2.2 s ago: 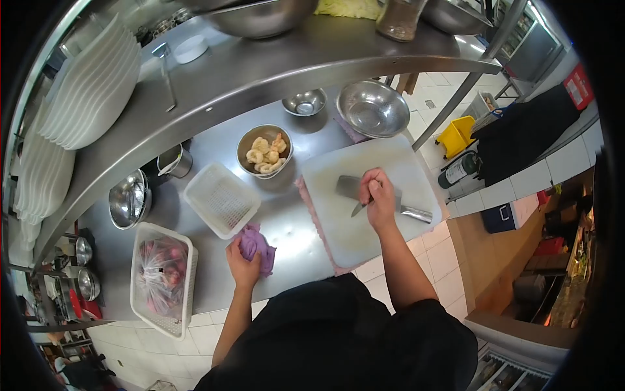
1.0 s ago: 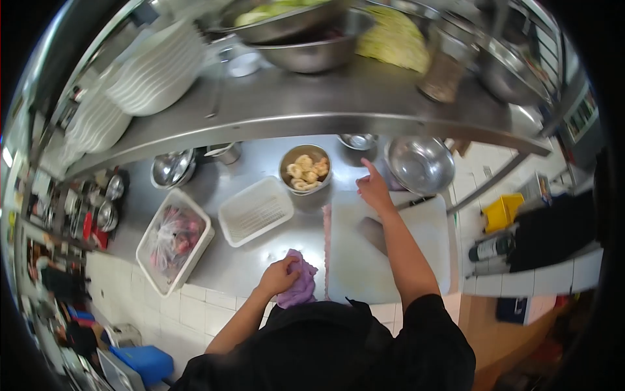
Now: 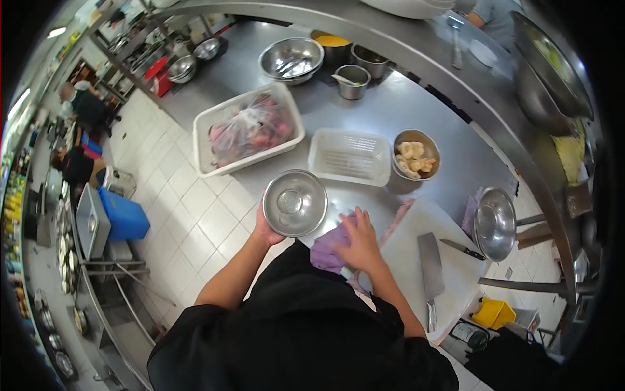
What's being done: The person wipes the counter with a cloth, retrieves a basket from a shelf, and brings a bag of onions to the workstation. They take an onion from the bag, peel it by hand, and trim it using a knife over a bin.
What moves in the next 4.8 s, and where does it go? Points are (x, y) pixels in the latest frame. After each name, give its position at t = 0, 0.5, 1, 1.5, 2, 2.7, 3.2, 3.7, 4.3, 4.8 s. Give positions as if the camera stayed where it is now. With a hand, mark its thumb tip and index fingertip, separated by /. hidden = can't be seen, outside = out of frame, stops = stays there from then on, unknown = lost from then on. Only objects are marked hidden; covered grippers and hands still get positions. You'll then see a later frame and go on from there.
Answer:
purple cloth: (332, 248) (240, 205) (165, 237) (160, 221) (168, 153) (213, 204) (237, 319) (254, 355) (375, 335) outside
small steel bowl: (295, 202) (251, 210) (171, 232) (165, 217) (158, 147) (207, 49) (207, 49) (207, 49) (207, 49) hidden
small white plastic basket: (350, 156) (350, 156) (350, 156) (350, 156) (350, 156) (350, 156) (350, 156) (351, 158) (396, 353) outside
left hand: (265, 186)/(296, 185) (216, 211)/(239, 205) (144, 231)/(160, 227) (141, 218)/(147, 205) (140, 150)/(138, 144) (181, 74)/(183, 74) (243, 177)/(259, 186) (328, 154)/(334, 151) (368, 309)/(401, 297) outside
right hand: (338, 237)/(344, 212) (227, 230)/(228, 201) (169, 254)/(159, 245) (161, 223)/(155, 224) (161, 157)/(165, 150) (202, 199)/(214, 199) (233, 313)/(237, 310) (226, 364)/(261, 362) (357, 340)/(393, 358) outside

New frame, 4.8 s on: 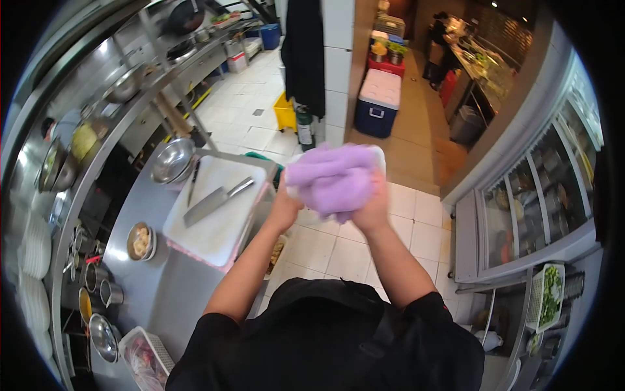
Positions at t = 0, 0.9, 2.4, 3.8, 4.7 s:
purple cloth: (332, 179) (424, 198) (365, 201) (356, 234) (182, 287)
small white plastic basket: (337, 176) (412, 168) (397, 175) (316, 186) (167, 321)
left hand: (302, 197)/(296, 167) (386, 195)/(374, 159) (381, 180)/(358, 156) (279, 193)/(281, 178) (135, 325)/(130, 317)
right hand: (350, 178)/(347, 157) (433, 192)/(425, 187) (379, 206)/(385, 192) (376, 224)/(362, 215) (178, 296)/(177, 298)

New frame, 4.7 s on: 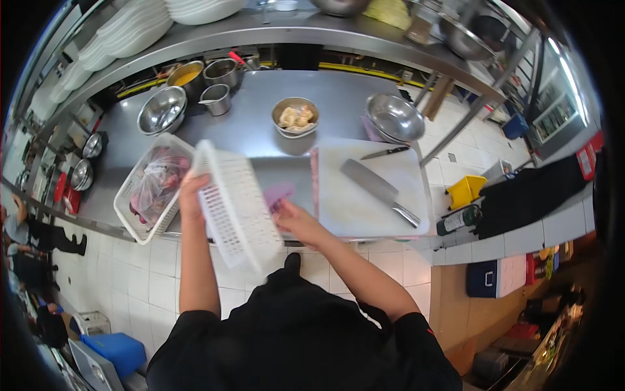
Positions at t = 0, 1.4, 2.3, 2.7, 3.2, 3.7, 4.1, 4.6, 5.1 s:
purple cloth: (277, 195) (258, 169) stops
small black-handled knife: (386, 152) (386, 152) (386, 152) (386, 152) (386, 152) (386, 152) (386, 152) (386, 154) (438, 190)
small white plastic basket: (236, 208) (285, 190) stops
clear plastic bag of onions: (157, 186) (203, 182) (141, 176) (202, 180) stops
steel cleaver: (376, 187) (376, 187) (376, 187) (376, 187) (376, 187) (374, 183) (362, 185) (355, 181) (355, 181)
red onion: hidden hidden hidden hidden hidden hidden (147, 189) (351, 163) (426, 178)
left hand: (207, 175)/(212, 160) (191, 174)/(184, 178) (106, 167)/(103, 173) (184, 158)/(181, 162) (162, 205)/(161, 197) (173, 215)/(163, 196) (156, 192)/(147, 177) (351, 168)/(348, 153) (428, 177)/(425, 173)
right hand: (275, 213)/(269, 207) (305, 207)/(305, 187) (312, 194)/(309, 183) (305, 207)/(301, 198) (342, 196)/(340, 187) (391, 201)/(394, 198) (379, 217)/(383, 216) (393, 159)/(391, 146) (437, 194)/(439, 185)

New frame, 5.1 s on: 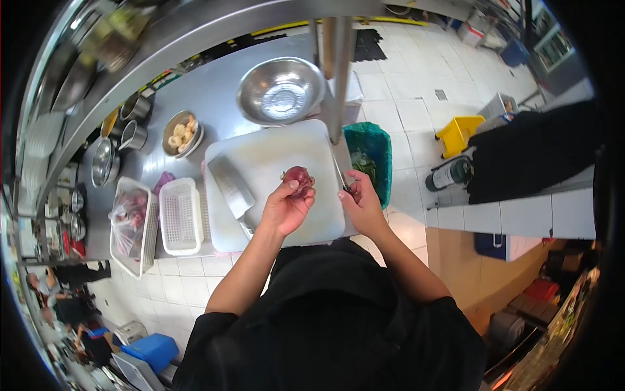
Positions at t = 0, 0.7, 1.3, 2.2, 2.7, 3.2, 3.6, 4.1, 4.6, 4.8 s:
small black-handled knife: (344, 182) (405, 153) (400, 133) (331, 203) (333, 209) (332, 206) (321, 191) (318, 189) (323, 195) (318, 190)
red onion: (297, 180) (382, 167) (360, 154) (310, 193) (310, 191) (310, 191) (309, 190) (308, 189) (308, 198) (289, 195)
left hand: (293, 181)/(303, 169) (375, 149)/(383, 155) (358, 141)/(366, 146) (316, 194)/(303, 180) (314, 191)/(301, 180) (315, 190)/(301, 181) (314, 191)/(300, 180) (306, 186)/(300, 177) (316, 202)/(307, 184) (300, 194)/(284, 190)
right hand: (340, 190)/(347, 173) (393, 167)/(394, 161) (390, 144)/(392, 145) (344, 218)/(341, 204) (346, 227)/(343, 214) (345, 225)/(342, 211) (337, 216)/(334, 203) (330, 206)/(329, 196) (335, 207)/(332, 199) (338, 207)/(334, 198)

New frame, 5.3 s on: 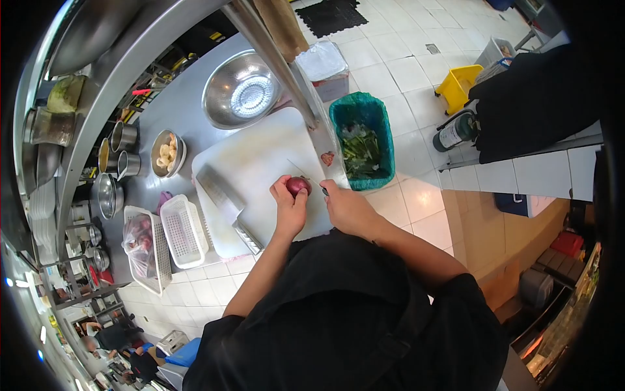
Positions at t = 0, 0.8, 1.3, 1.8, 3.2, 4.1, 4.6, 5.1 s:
small black-handled knife: (312, 182) (319, 196) (299, 180) (317, 192) (338, 158) (317, 156) (357, 133) (361, 137)
red onion: (298, 187) (295, 188) (295, 187) (289, 183) (292, 183) (307, 179) (318, 174) (308, 170)
left hand: (299, 186)/(288, 176) (295, 191)/(286, 181) (295, 191)/(288, 180) (285, 178)/(279, 170) (294, 193)/(279, 169) (317, 191)/(297, 163) (320, 189)/(308, 155) (314, 182)/(300, 155)
right hand: (328, 195)/(326, 184) (338, 213)/(331, 201) (319, 197)/(312, 183) (335, 206)/(327, 193) (350, 173)/(348, 158) (338, 172)/(323, 156) (360, 137)/(361, 122) (364, 141)/(365, 135)

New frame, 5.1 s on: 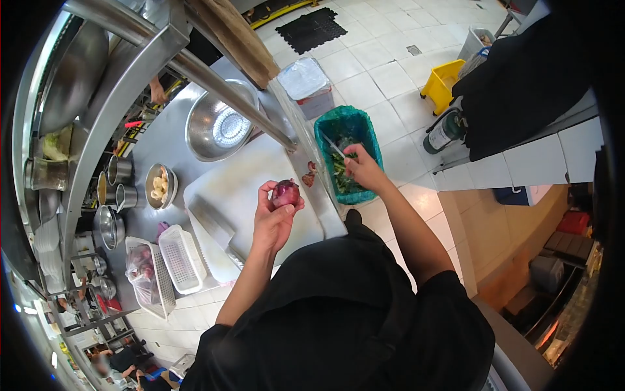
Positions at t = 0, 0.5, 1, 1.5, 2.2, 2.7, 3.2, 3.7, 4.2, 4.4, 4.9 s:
small black-handled knife: (341, 153) (339, 181) (322, 183) (309, 191) (308, 195) (311, 175) (310, 192) (304, 178) (337, 153) (338, 150) (307, 180)
red onion: (285, 195) (274, 197) (289, 192) (295, 195) (297, 195) (299, 195) (298, 192) (299, 191) (301, 187) (296, 184) (292, 183)
left hand: (291, 206)/(277, 181) (276, 204)/(264, 187) (297, 204)/(279, 177) (306, 213)/(285, 174) unknown
right hand: (344, 158)/(345, 151) (339, 185)/(340, 185) (332, 190)/(327, 177) (327, 201)/(312, 181) (334, 206)/(312, 181) (339, 192)/(320, 172) (337, 203)/(315, 181) (333, 196)/(314, 172) (348, 164)/(343, 141) (346, 162)/(340, 142) (330, 187)/(320, 159)

